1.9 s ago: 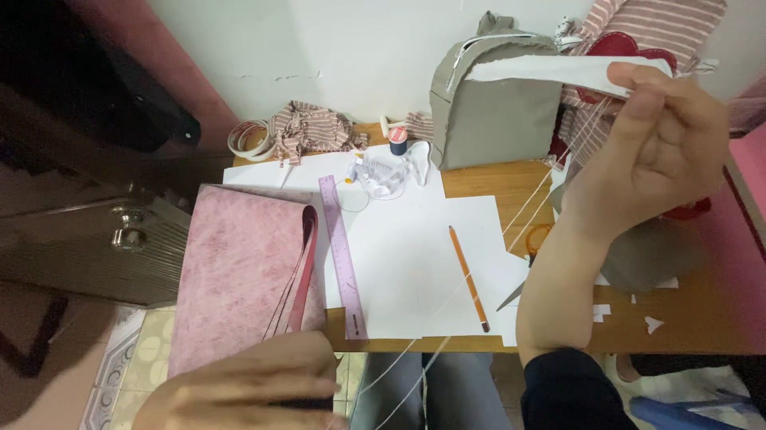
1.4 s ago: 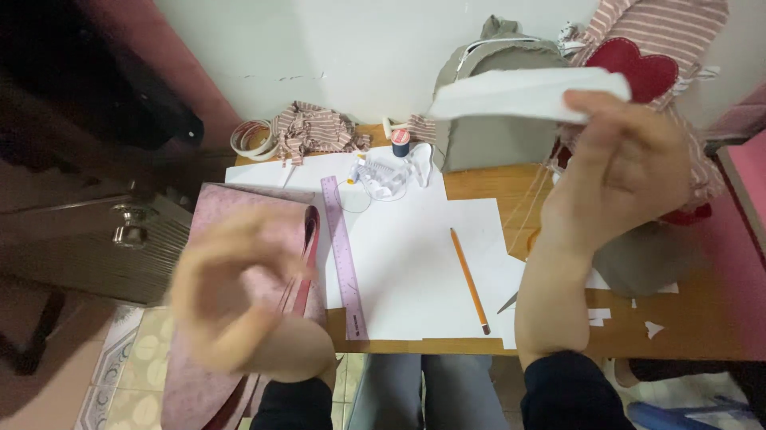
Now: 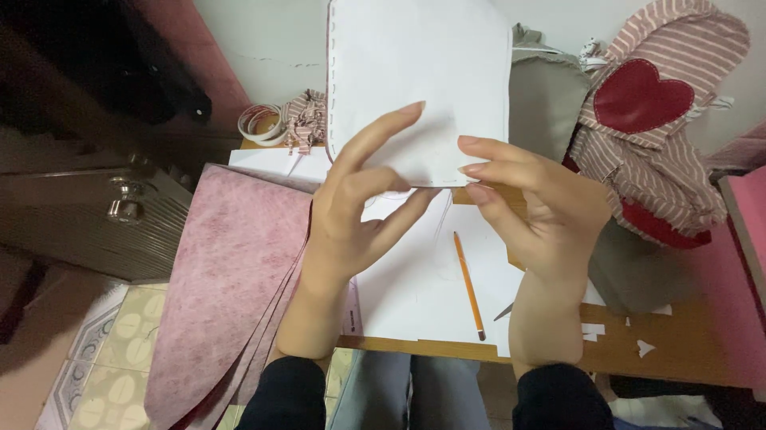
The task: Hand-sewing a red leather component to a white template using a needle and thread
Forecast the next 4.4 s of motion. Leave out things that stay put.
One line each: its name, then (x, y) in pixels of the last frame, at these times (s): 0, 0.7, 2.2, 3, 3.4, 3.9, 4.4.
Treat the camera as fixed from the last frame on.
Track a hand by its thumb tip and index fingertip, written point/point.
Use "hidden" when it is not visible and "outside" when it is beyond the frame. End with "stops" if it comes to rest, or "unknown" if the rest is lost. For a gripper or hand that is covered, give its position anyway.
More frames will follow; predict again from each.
red leather piece with white paper template: (418, 86) (448, 81) (539, 38) (713, 18) (677, 19) (513, 47) (406, 82)
sewing needle with white thread: (440, 197) (462, 192) (424, 258) (373, 271) (561, 182) (521, 194) (451, 169)
left hand: (433, 185)/(397, 184) (453, 196)/(456, 184) (309, 369)/(324, 371) (213, 395)/(217, 384) (260, 300)/(270, 237) (389, 185)/(371, 146) (430, 179)/(442, 169)
right hand: (471, 180)/(472, 170) (507, 171)/(506, 166) (572, 117)/(570, 112) (726, 99)/(723, 89) (701, 101)/(700, 95) (559, 122)/(558, 116) (468, 164)/(463, 165)

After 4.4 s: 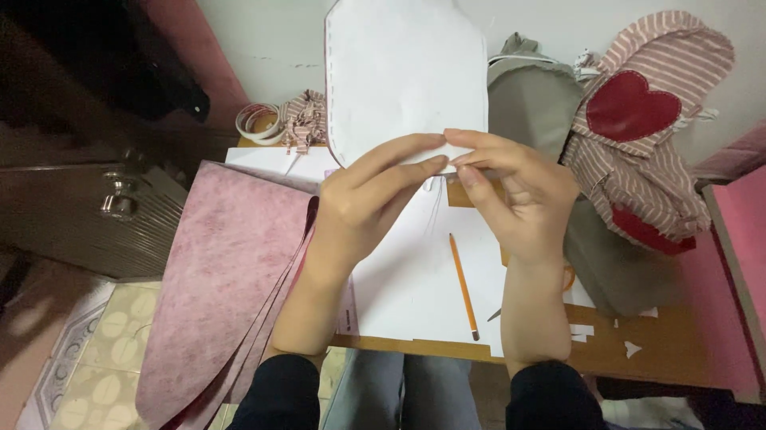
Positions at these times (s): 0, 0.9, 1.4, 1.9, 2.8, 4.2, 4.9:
red leather piece with white paper template: (407, 79) (417, 68) (416, 73) (404, 71) (397, 70) (546, 55) (600, 45)
sewing needle with white thread: (448, 165) (462, 162) (547, 145) (558, 149) (548, 146) (513, 123) (559, 128)
left hand: (427, 174)/(440, 164) (419, 172)/(431, 170) (426, 173)/(440, 167) (412, 164)/(434, 162) (414, 158)/(435, 149) (212, 106)/(132, 105) (190, 214)/(118, 211)
right hand: (465, 161)/(460, 162) (465, 161)/(460, 161) (538, 149)/(539, 149) (544, 147)/(533, 173) (535, 151)/(542, 161) (694, 146)/(681, 153) (740, 155)/(739, 140)

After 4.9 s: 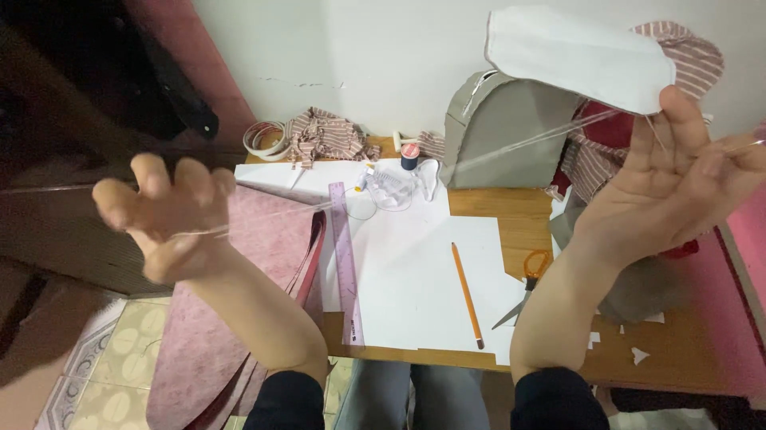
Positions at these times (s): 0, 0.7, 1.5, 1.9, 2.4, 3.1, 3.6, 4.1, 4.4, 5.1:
red leather piece with white paper template: (578, 59) (407, 125) (386, 104) (374, 93) (356, 87) (359, 81) (441, 98) (554, 79) (595, 73) (616, 79)
sewing needle with white thread: (539, 137) (557, 177) (533, 162) (557, 165) (661, 184) (669, 237) (491, 165) (596, 123) (644, 113) (665, 124)
left hand: (196, 228)/(130, 226) (393, 180)/(410, 179) (401, 156)/(382, 195) (397, 147)/(403, 194) (382, 138)/(381, 186) (381, 140)/(360, 200) (432, 172)/(422, 226) (414, 180)/(426, 175) (359, 191)/(372, 194) (385, 211)/(408, 190)
right hand: (715, 157)/(715, 143) (546, 179)/(553, 182) (516, 167)/(524, 166) (542, 168)/(539, 170) (669, 215)/(674, 184) (730, 244)/(747, 216) (494, 171)/(498, 167) (597, 125)/(592, 136) (637, 119)/(632, 130) (657, 130)/(650, 139)

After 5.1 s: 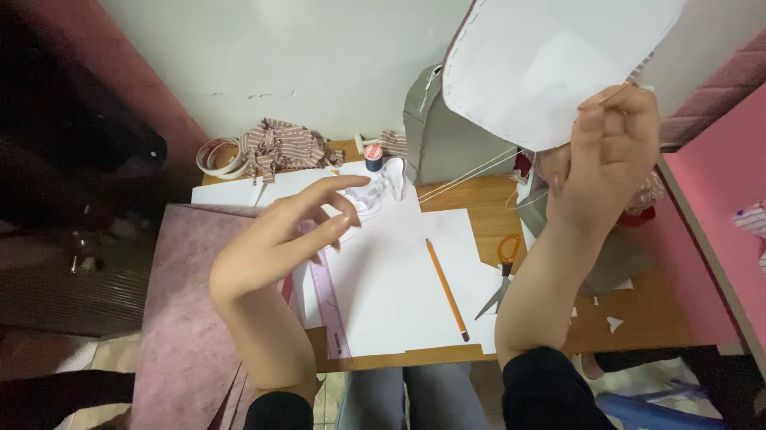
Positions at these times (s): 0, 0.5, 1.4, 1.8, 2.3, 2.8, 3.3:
red leather piece with white paper template: (551, 60) (470, 79) (308, 96) (306, 97) (271, 92) (254, 86) (221, 82)
sewing needle with white thread: (601, 100) (527, 122) (408, 167) (411, 167) (462, 152) (508, 154) (625, 152)
left hand: (344, 218)/(366, 193) (385, 209)/(387, 165) (336, 148)/(348, 195) (336, 150)/(348, 197) (319, 142)/(338, 193) (294, 133)/(297, 177) (259, 120)/(264, 146)
right hand: (594, 107)/(591, 115) (521, 128)/(522, 131) (411, 173)/(407, 175) (415, 175)/(409, 173) (460, 161)/(460, 155) (507, 160)/(507, 158) (612, 153)/(618, 154)

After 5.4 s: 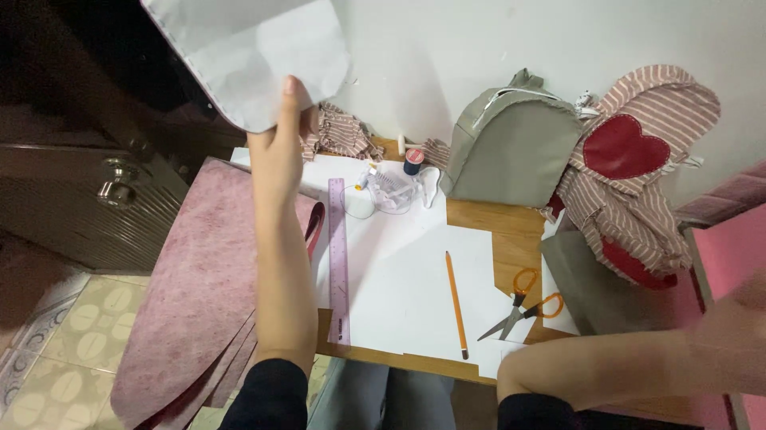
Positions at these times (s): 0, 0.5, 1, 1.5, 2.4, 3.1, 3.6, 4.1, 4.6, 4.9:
red leather piece with white paper template: (254, 50) (344, 87) (389, 101) (396, 106) (391, 113) (405, 128) (417, 141) (461, 193) (448, 307) (424, 266)
sewing needle with white thread: hidden (494, 230) (475, 211) (474, 217) (472, 216) (474, 213) (474, 213) (477, 216) (511, 205) (530, 198)
left hand: (290, 85)/(309, 125) (409, 178)/(396, 226) (428, 204)/(433, 237) (428, 208)/(434, 239) (426, 213)/(432, 242) (432, 213)/(429, 252) (431, 211)/(431, 251) (424, 208)/(440, 213) (430, 221)/(455, 189) (419, 225)/(436, 208)

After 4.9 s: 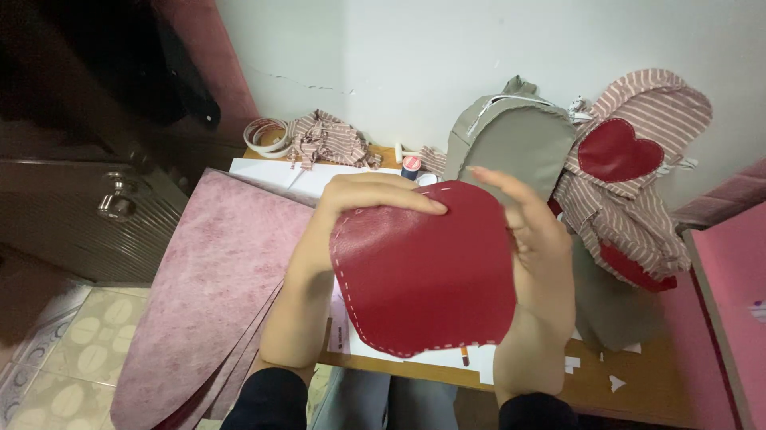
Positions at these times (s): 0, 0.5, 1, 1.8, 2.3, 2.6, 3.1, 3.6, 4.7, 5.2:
red leather piece with white paper template: (424, 269) (424, 246) (454, 190) (443, 105) (462, 114) (460, 185) (429, 215) (402, 97) (397, 87) (437, 98)
sewing needle with white thread: (527, 201) (557, 190) (536, 211) (511, 229) (494, 212) (560, 184) (555, 188) (568, 201) (475, 211) (447, 207)
left hand: (418, 229)/(435, 211) (417, 224)/(442, 219) (401, 168)/(416, 130) (417, 185)/(429, 205) (427, 195)/(418, 217) (420, 190)/(376, 220) (394, 206)/(338, 229) (359, 149)/(338, 184) (404, 162)/(402, 152) (427, 173)/(432, 196)
right hand: (475, 219)/(483, 176) (544, 203)/(539, 205) (545, 198)/(540, 196) (519, 220)/(509, 218) (499, 218)/(496, 213) (561, 193)/(559, 190) (557, 197)/(550, 196) (569, 202)/(567, 201) (481, 217)/(478, 209) (455, 221)/(454, 207)

